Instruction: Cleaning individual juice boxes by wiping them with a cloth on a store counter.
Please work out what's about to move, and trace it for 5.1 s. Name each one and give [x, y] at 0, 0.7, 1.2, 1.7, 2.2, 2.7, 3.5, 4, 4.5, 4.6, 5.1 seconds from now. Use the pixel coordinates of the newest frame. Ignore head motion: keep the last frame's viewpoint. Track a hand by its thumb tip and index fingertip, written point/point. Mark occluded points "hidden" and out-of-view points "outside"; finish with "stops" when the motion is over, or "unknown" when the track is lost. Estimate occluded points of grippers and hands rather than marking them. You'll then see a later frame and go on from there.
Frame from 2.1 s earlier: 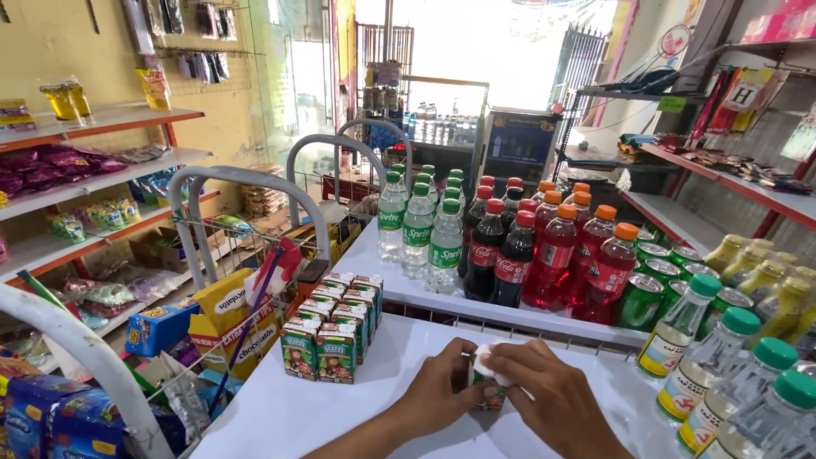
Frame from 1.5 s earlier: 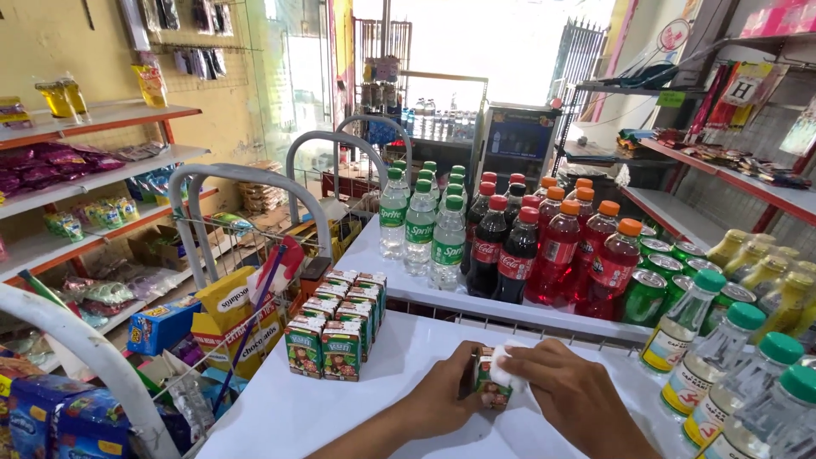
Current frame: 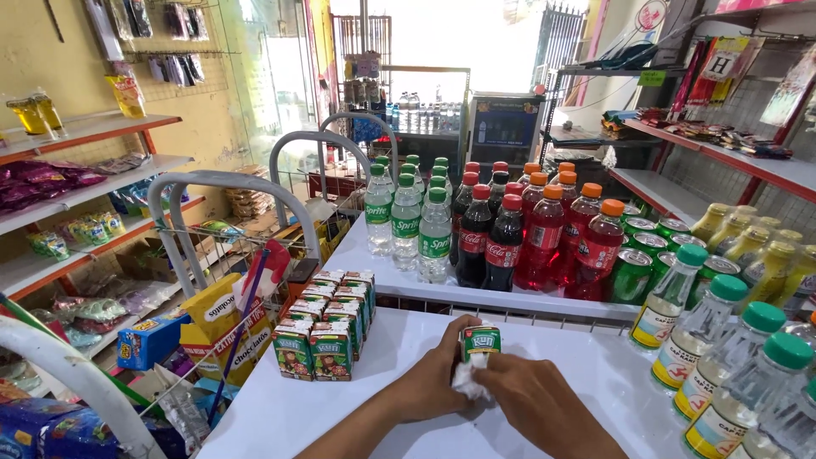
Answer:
small green juice box: [479, 353] [479, 351] [480, 357] [480, 365] [481, 364] [480, 365] [476, 357] [479, 377] [480, 375] [477, 363] [476, 360]
white wiping cloth: [471, 379] [467, 368] [488, 370] [512, 389] [506, 360] [504, 402] [491, 370] [483, 358] [483, 352] [478, 379] [473, 372]
left hand: [480, 412]/[483, 319] [479, 405]/[485, 324] [485, 403]/[486, 327] [478, 407]/[483, 329] [479, 408]/[485, 330] [483, 409]/[485, 328] [490, 404]/[464, 307] [505, 423]/[489, 330] [500, 419]/[489, 338] [495, 422]/[485, 334] [488, 422]/[483, 334]
right hand: [492, 391]/[469, 376] [484, 377]/[475, 370] [504, 379]/[488, 367] [509, 367]/[502, 361] [511, 354]/[507, 347] [508, 390]/[500, 388] [499, 379]/[489, 370] [488, 377]/[481, 356] [495, 372]/[489, 359] [489, 404]/[479, 389] [484, 391]/[474, 378]

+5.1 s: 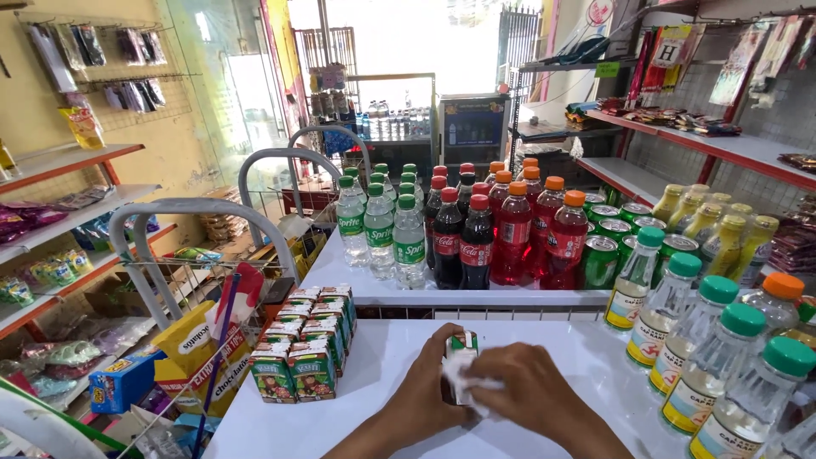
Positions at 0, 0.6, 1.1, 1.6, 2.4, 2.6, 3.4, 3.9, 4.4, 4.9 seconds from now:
small green juice box: [462, 360] [469, 377] [464, 381] [473, 377] [452, 351] [452, 361] [442, 341] stops
white wiping cloth: [460, 372] [494, 352] [482, 376] [492, 346] [463, 377] [464, 351] [461, 384] [458, 372] [460, 376] [465, 377]
left hand: [479, 420]/[465, 333] [487, 411]/[475, 345] [486, 416]/[462, 325] [485, 414]/[463, 326] [464, 387]/[452, 316] [463, 389]/[450, 315] [451, 353]/[431, 317] [452, 342]/[435, 323] [454, 343]/[431, 321] [459, 350]/[439, 316]
right hand: [472, 390]/[461, 378] [495, 351]/[494, 342] [485, 377]/[479, 372] [482, 341]/[481, 340] [470, 385]/[466, 377] [473, 351]/[465, 336] [463, 387]/[457, 375] [469, 382]/[459, 372] [471, 381]/[462, 376] [474, 387]/[457, 378]

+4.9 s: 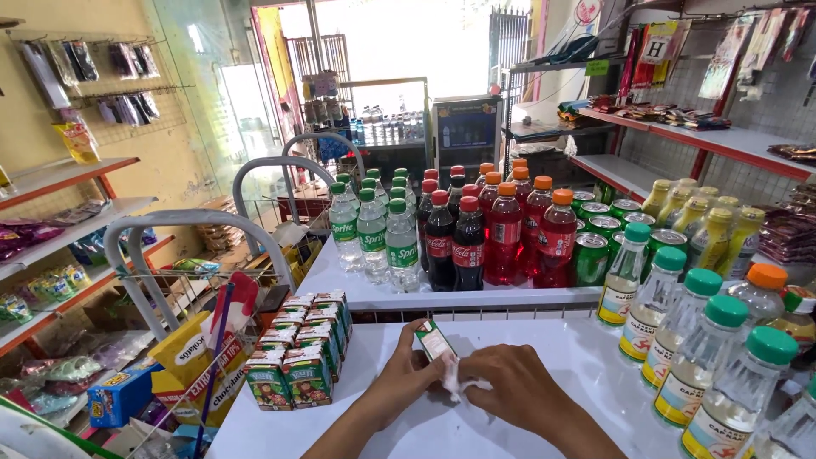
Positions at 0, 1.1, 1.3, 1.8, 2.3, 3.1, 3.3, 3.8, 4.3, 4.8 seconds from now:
small green juice box: [436, 346] [462, 363] [465, 387] [461, 386] [450, 366] [454, 376] [456, 376] [453, 373] [466, 388] [462, 375]
white wiping cloth: [459, 381] [469, 385] [478, 350] [472, 355] [476, 393] [489, 391] [481, 350] [491, 390] [459, 355] [476, 336]
left hand: [451, 354]/[432, 321] [474, 413]/[451, 316] [475, 417]/[448, 323] [470, 418]/[458, 329] [459, 408]/[448, 326] [460, 402]/[452, 343] [461, 395]/[456, 349] [458, 389]/[454, 351] [468, 404]/[465, 359] [466, 395]/[460, 351]
right hand: [468, 391]/[451, 383] [476, 393]/[466, 385] [478, 351]/[474, 341] [477, 359]/[470, 351] [478, 395]/[474, 387] [490, 387]/[482, 392] [484, 348]/[479, 345] [490, 383]/[479, 381] [469, 362]/[463, 355] [487, 349]/[481, 338]

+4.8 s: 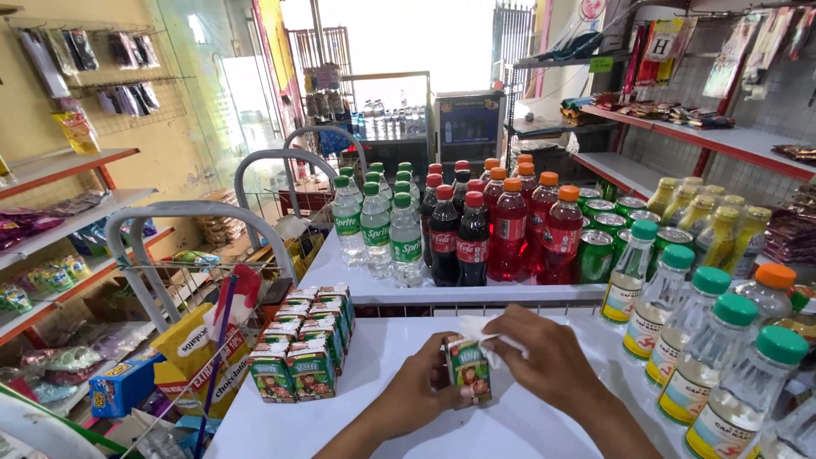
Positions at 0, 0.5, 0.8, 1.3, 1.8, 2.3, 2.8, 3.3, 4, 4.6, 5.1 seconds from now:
small green juice box: [468, 371] [467, 373] [462, 372] [447, 342] [448, 341] [469, 373] [464, 368] [461, 369] [473, 374] [469, 367] [458, 373]
white wiping cloth: [482, 333] [469, 345] [466, 352] [452, 376] [462, 376] [472, 334] [487, 346] [493, 391] [495, 320] [502, 323] [474, 358]
left hand: [472, 391]/[466, 347] [469, 388]/[462, 343] [467, 387]/[458, 340] [444, 335]/[434, 325] [447, 340]/[432, 320] [469, 381]/[458, 321] [461, 385]/[460, 343] [459, 385]/[462, 350] [473, 393]/[473, 356] [472, 385]/[469, 349] [464, 387]/[465, 354]
right hand: [493, 346]/[487, 335] [483, 358]/[473, 342] [479, 364]/[468, 353] [463, 386]/[454, 374] [480, 382]/[463, 376] [486, 347]/[478, 332] [486, 352]/[495, 351] [488, 397]/[486, 385] [509, 333]/[502, 309] [505, 332]/[505, 314] [480, 363]/[475, 345]

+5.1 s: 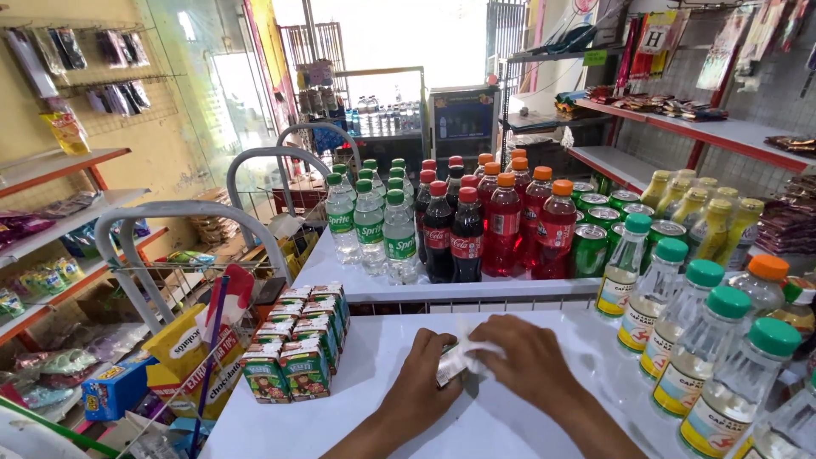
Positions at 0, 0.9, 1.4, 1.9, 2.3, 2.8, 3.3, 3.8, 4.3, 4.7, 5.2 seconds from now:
small green juice box: [453, 365] [451, 357] [447, 345] [451, 343] [450, 342] [450, 338] [448, 344] [444, 341] [456, 334] [457, 333] [443, 328]
white wiping cloth: [468, 349] [474, 344] [491, 325] [481, 333] [479, 334] [488, 323] [468, 324] [478, 363] [455, 367] stops
left hand: [459, 378]/[459, 346] [458, 372]/[454, 341] [455, 356]/[450, 332] [442, 362]/[444, 330] [440, 360]/[444, 331] [451, 358]/[444, 335] [448, 346]/[452, 331] [461, 386]/[439, 303] [471, 391]/[452, 306] [475, 391]/[454, 307] [439, 329]/[429, 304]
right hand: [474, 354]/[470, 336] [484, 351]/[476, 340] [495, 336]/[492, 321] [479, 339]/[482, 329] [474, 336]/[481, 327] [486, 323]/[490, 318] [470, 333]/[474, 322] [477, 363]/[475, 356] [468, 383]/[456, 371] [464, 376]/[458, 363] [472, 377]/[463, 360]

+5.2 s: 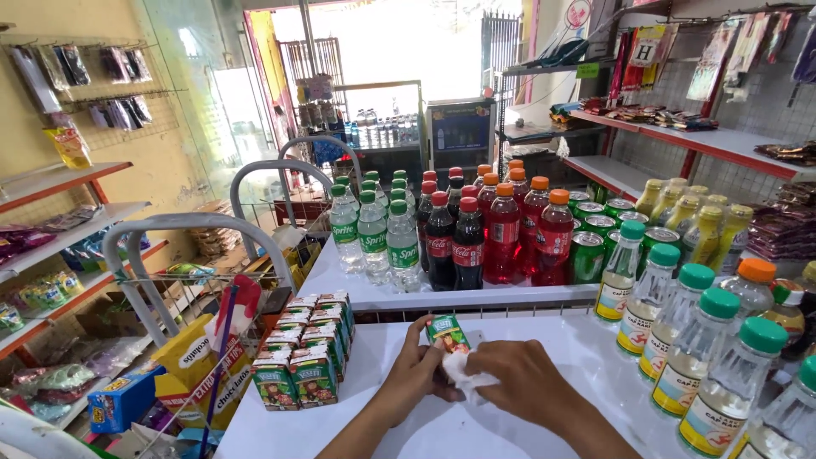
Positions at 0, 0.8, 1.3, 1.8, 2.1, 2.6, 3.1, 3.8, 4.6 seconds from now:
small green juice box: [447, 339] [452, 349] [455, 352] [464, 350] [464, 366] [465, 353] [465, 360] [465, 373] [463, 379]
white wiping cloth: [465, 376] [458, 369] [461, 381] [468, 374] [474, 365] [446, 377] [459, 374] [467, 358] [466, 367]
left hand: [444, 341]/[433, 316] [450, 342]/[449, 333] [450, 346]/[445, 334] [453, 354]/[459, 327] [466, 390]/[462, 331] [475, 413]/[464, 327] [472, 421]/[466, 334] [474, 413]/[461, 331] [468, 416]/[473, 338]
right hand: [477, 389]/[468, 372] [474, 389]/[465, 374] [480, 402]/[469, 390] [480, 386]/[466, 367] [487, 376]/[472, 356] [465, 399]/[454, 381] [472, 392]/[467, 377] [483, 377]/[472, 359] [479, 387]/[471, 370]

